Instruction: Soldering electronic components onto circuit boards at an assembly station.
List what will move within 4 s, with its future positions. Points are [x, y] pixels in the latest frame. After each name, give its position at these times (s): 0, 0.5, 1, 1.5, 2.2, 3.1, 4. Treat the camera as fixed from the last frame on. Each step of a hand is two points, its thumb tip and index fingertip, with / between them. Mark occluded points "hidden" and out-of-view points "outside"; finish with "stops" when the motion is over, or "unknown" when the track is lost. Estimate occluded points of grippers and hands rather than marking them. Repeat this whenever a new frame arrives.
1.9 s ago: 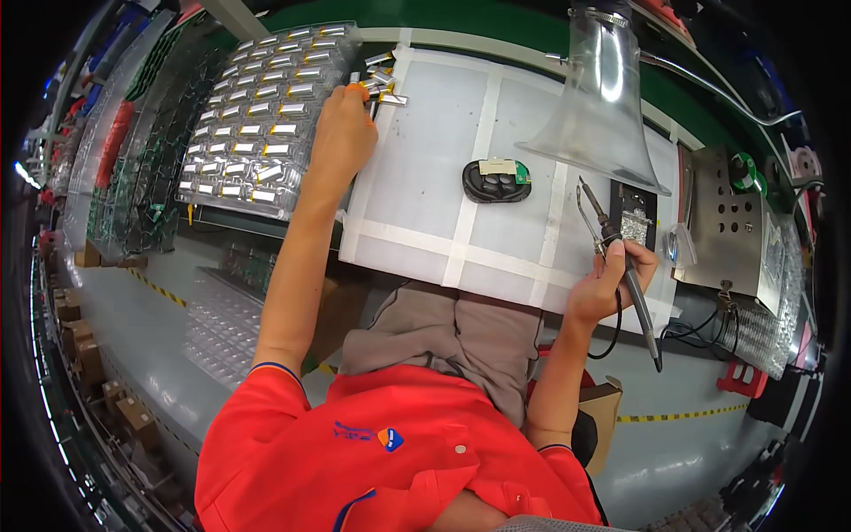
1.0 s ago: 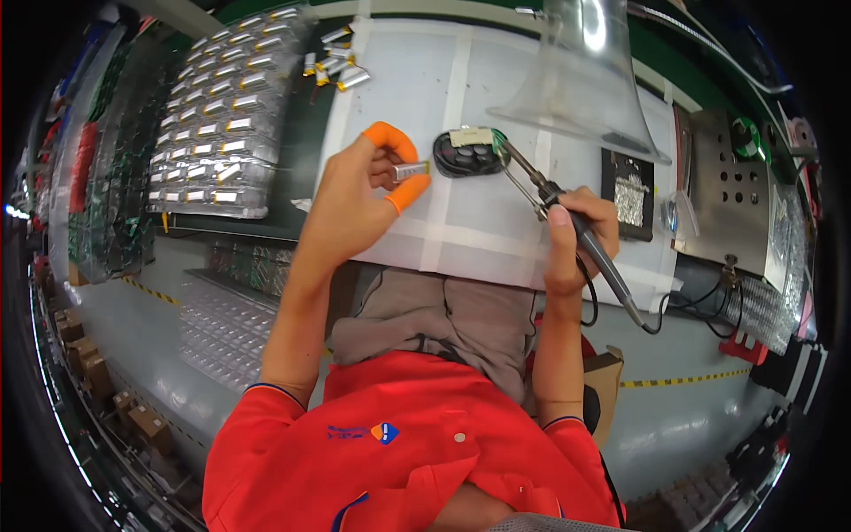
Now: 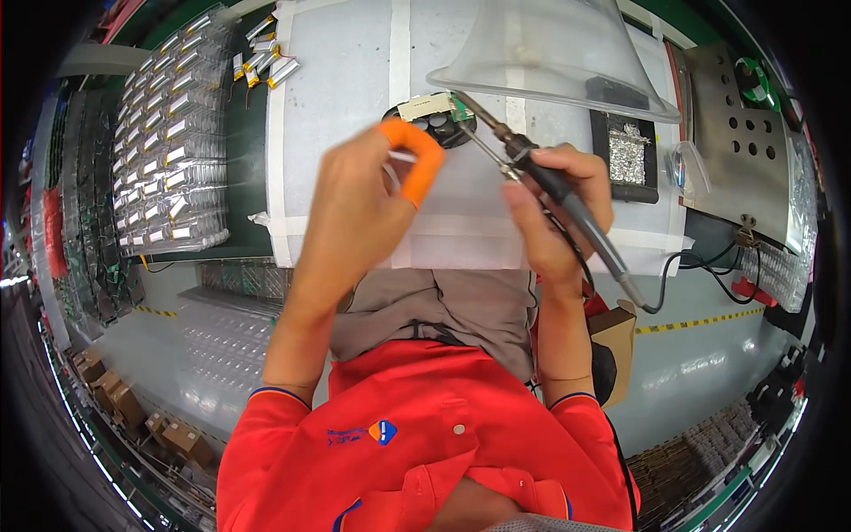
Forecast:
grey soldering iron with solder feed tube: [552, 186] [569, 177] [567, 176] [570, 177] [563, 181] [563, 179] [609, 192]
black housing with green circuit board: [429, 121] [429, 121] [429, 121] [429, 121] [429, 121] [429, 121] outside
small silver pouch battery: [402, 157] [404, 113] [411, 114] [415, 114] [419, 114] hidden hidden
left hand: [430, 161]/[427, 156] [425, 112]/[423, 100] [426, 114]/[425, 101] [428, 111]/[427, 91] [433, 110]/[422, 105] [432, 110]/[427, 94] outside
right hand: [506, 184]/[537, 155] [544, 158]/[569, 161] [542, 153]/[568, 156] [544, 154]/[569, 158] [533, 163]/[562, 161] [533, 159]/[562, 158] [583, 165]/[603, 167]

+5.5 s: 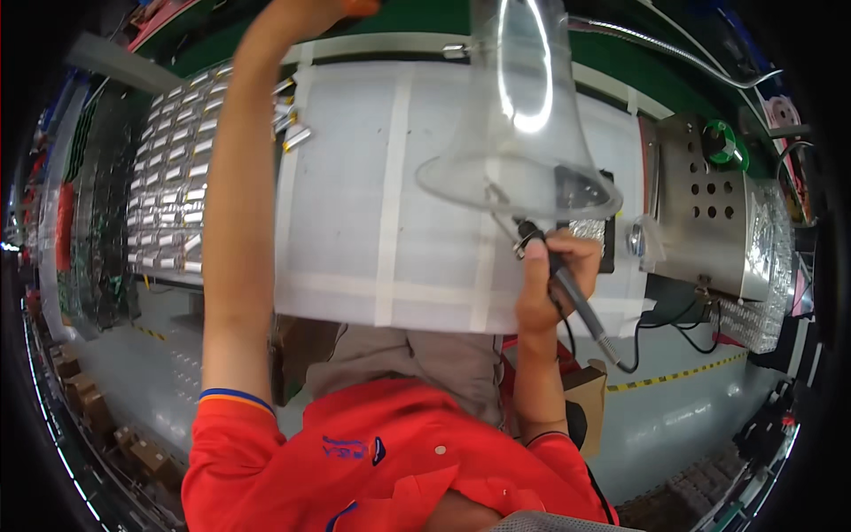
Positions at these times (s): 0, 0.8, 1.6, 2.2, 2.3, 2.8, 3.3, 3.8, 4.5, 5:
grey soldering iron with solder feed tube: [555, 266] [526, 263] [515, 268] [520, 263] [521, 264] [540, 286] [530, 292] [538, 292] stops
small silver pouch battery: [296, 138] [305, 154] [429, 254] [441, 270] [440, 268] [413, 224] [420, 221] [420, 225] [424, 217] [424, 215]
left hand: [363, 21]/[339, 26] [313, 151]/[307, 127] [432, 263]/[440, 242] [446, 287]/[447, 257] [448, 280]/[449, 255] [430, 215]/[432, 209] [435, 212]/[436, 206] [433, 216]/[435, 211] stops
right hand: [532, 242]/[554, 244] [510, 243]/[536, 244] [476, 274]/[501, 245] [476, 270]/[505, 235] [476, 270]/[504, 236] [524, 273]/[543, 265] [507, 276]/[527, 273] [522, 277]/[539, 276] [521, 266]/[536, 267] [525, 267]/[543, 268]

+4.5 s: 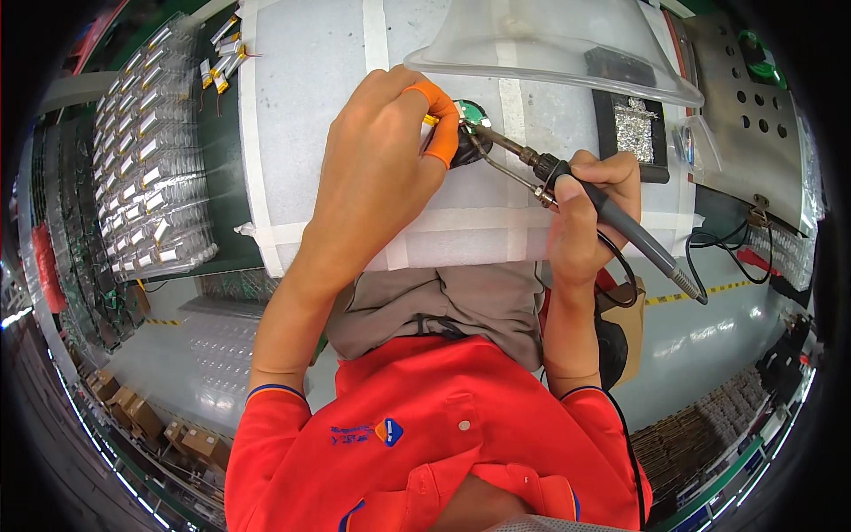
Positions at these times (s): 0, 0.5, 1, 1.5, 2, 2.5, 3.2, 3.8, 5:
grey soldering iron with solder feed tube: [593, 199] [597, 202] [593, 202] [597, 203] [623, 197] [616, 207] [609, 217] [629, 198] [624, 194]
black housing with green circuit board: [460, 134] [460, 134] [460, 134] [460, 134] [359, 123] outside hidden hidden hidden
black housing with green circuit board: hidden hidden hidden hidden hidden hidden hidden [400, 157] [442, 142]
small silver pouch battery: [428, 125] [428, 123] [430, 121] [431, 120] [311, 98] hidden hidden hidden hidden
left hand: [434, 130]/[436, 120] [435, 128]/[438, 117] [441, 120]/[440, 107] [439, 121]/[440, 109] [339, 79]/[333, 83] outside unknown
right hand: [565, 174]/[585, 175] [571, 176]/[593, 177] [561, 179]/[583, 178] [577, 181]/[599, 180] [613, 177]/[630, 180] [594, 180]/[610, 178] [573, 191]/[602, 183] [629, 184]/[646, 183] [619, 180]/[637, 177]

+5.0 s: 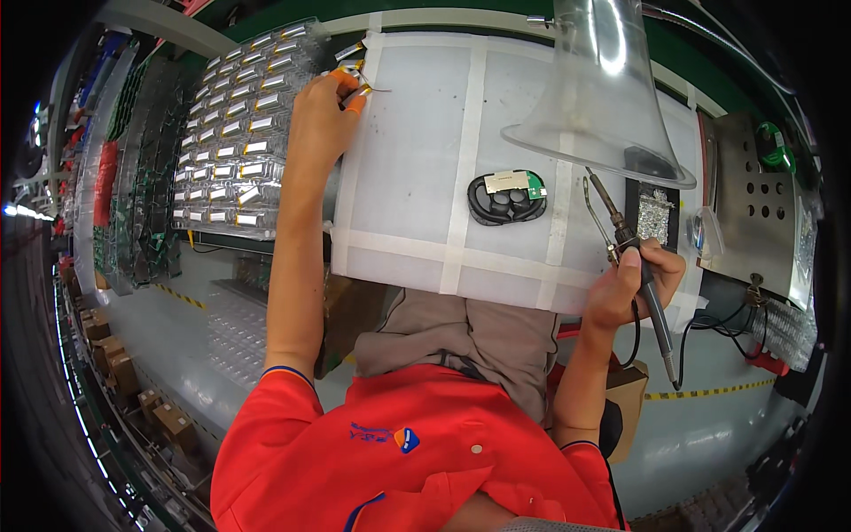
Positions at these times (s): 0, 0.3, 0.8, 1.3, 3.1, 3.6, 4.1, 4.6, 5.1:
grey soldering iron with solder feed tube: [636, 263] [632, 267] [594, 238] [599, 240] [632, 250] [631, 245] [619, 267] [615, 260] [614, 258]
small silver pouch battery: [356, 96] [362, 113] [495, 234] [500, 229] hidden hidden [501, 184] [503, 186] [508, 186]
left hand: [359, 96]/[353, 84] [367, 112]/[369, 102] [493, 236]/[504, 228] [527, 241]/[526, 232] [530, 190]/[518, 190] [530, 186]/[521, 189] [511, 182]/[511, 173] [510, 182]/[513, 176] [505, 179]/[511, 167]
right hand: [633, 251]/[648, 251] [624, 251]/[637, 247] [547, 246]/[582, 205] [552, 245]/[592, 205] [635, 239]/[632, 242] [638, 234]/[640, 243] [613, 263]/[631, 257] [607, 249]/[625, 247] [605, 249]/[624, 246]

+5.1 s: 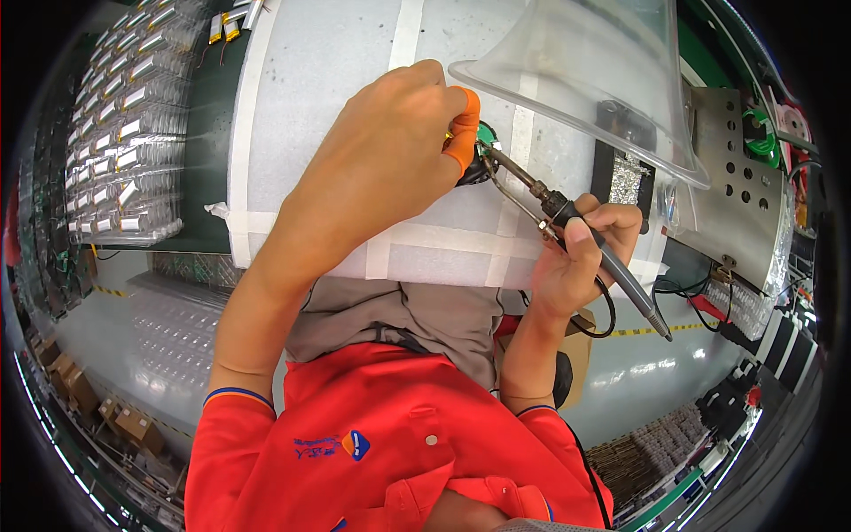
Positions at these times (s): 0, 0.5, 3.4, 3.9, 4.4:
grey soldering iron with solder feed tube: [585, 234] [597, 239] stops
left hand: [447, 131]/[456, 115] [452, 137]/[448, 130] unknown
right hand: [575, 222]/[596, 220] [592, 226]/[606, 230] [581, 212]/[599, 215] [585, 216]/[600, 217] [591, 216]/[606, 216]

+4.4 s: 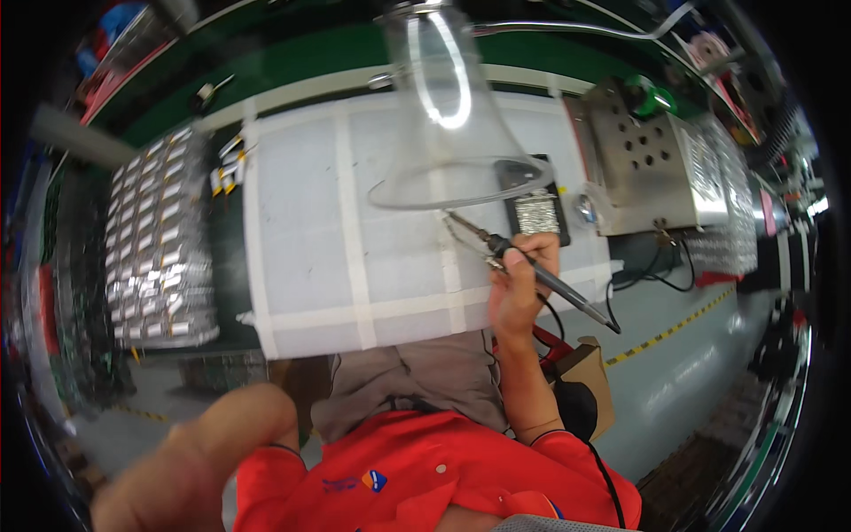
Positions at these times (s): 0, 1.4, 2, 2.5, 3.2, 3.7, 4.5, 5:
grey soldering iron with solder feed tube: [529, 266] [527, 257] [527, 258] [526, 259] [525, 259] [526, 259] [514, 272] [519, 286]
right hand: [512, 251]/[526, 246] [521, 248]/[534, 244] [518, 249]/[532, 244] [516, 248]/[531, 244] [515, 248]/[531, 244] [514, 249]/[529, 243] [487, 256]/[504, 252] [486, 266]/[507, 258]

